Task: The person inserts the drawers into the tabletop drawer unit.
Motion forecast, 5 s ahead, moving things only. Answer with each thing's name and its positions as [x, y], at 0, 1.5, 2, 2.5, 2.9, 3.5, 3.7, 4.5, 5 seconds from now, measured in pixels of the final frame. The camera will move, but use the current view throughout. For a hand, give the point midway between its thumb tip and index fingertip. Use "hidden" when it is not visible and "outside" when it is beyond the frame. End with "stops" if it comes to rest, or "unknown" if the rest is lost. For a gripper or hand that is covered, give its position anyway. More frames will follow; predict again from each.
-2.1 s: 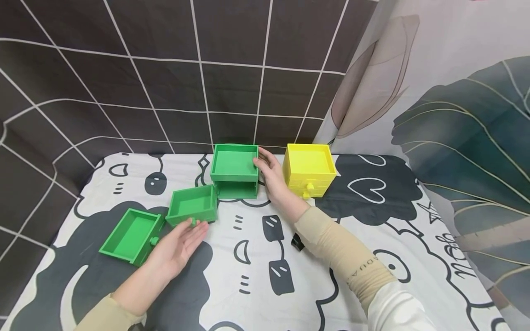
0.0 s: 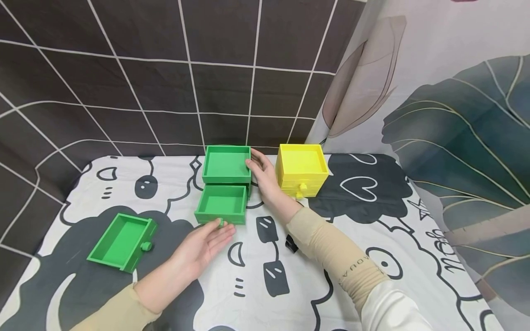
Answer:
green plastic drawer: [222, 204] [226, 200] [224, 198] [224, 196] [226, 192] [227, 187] stops
left hand: [226, 222] [230, 217] [229, 216] [229, 212] [231, 206] [233, 192] stops

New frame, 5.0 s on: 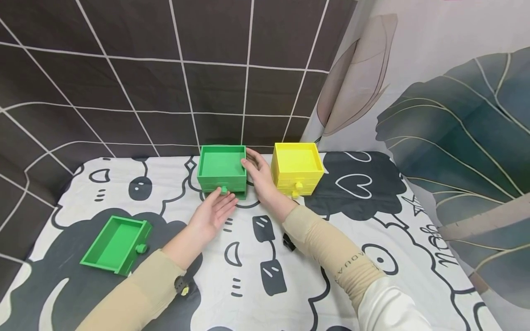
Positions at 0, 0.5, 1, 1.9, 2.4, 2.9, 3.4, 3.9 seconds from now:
left hand: [227, 190] [223, 201] [212, 218] [187, 242] [174, 248] [153, 250] [148, 243] [144, 241]

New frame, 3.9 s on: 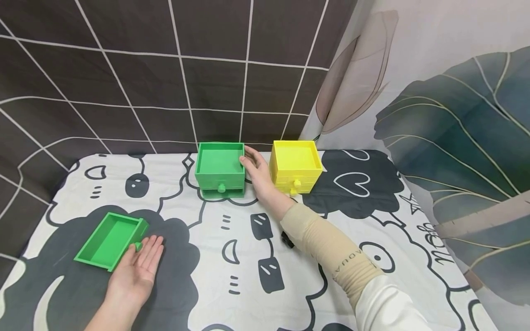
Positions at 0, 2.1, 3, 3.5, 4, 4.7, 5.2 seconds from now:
green plastic drawer: [112, 241] [175, 222] [204, 216] [214, 212] [221, 209] [220, 205] [221, 202]
left hand: [141, 239] [193, 237] [218, 233] [224, 230] [231, 228] [228, 223] [230, 218]

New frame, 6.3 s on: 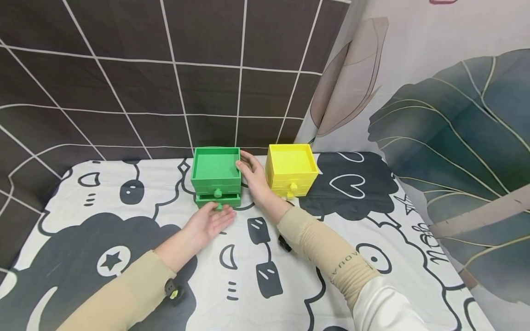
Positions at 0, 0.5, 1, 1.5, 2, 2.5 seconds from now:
left hand: [225, 205] [226, 200] [226, 199] [226, 200] [224, 203] [212, 209]

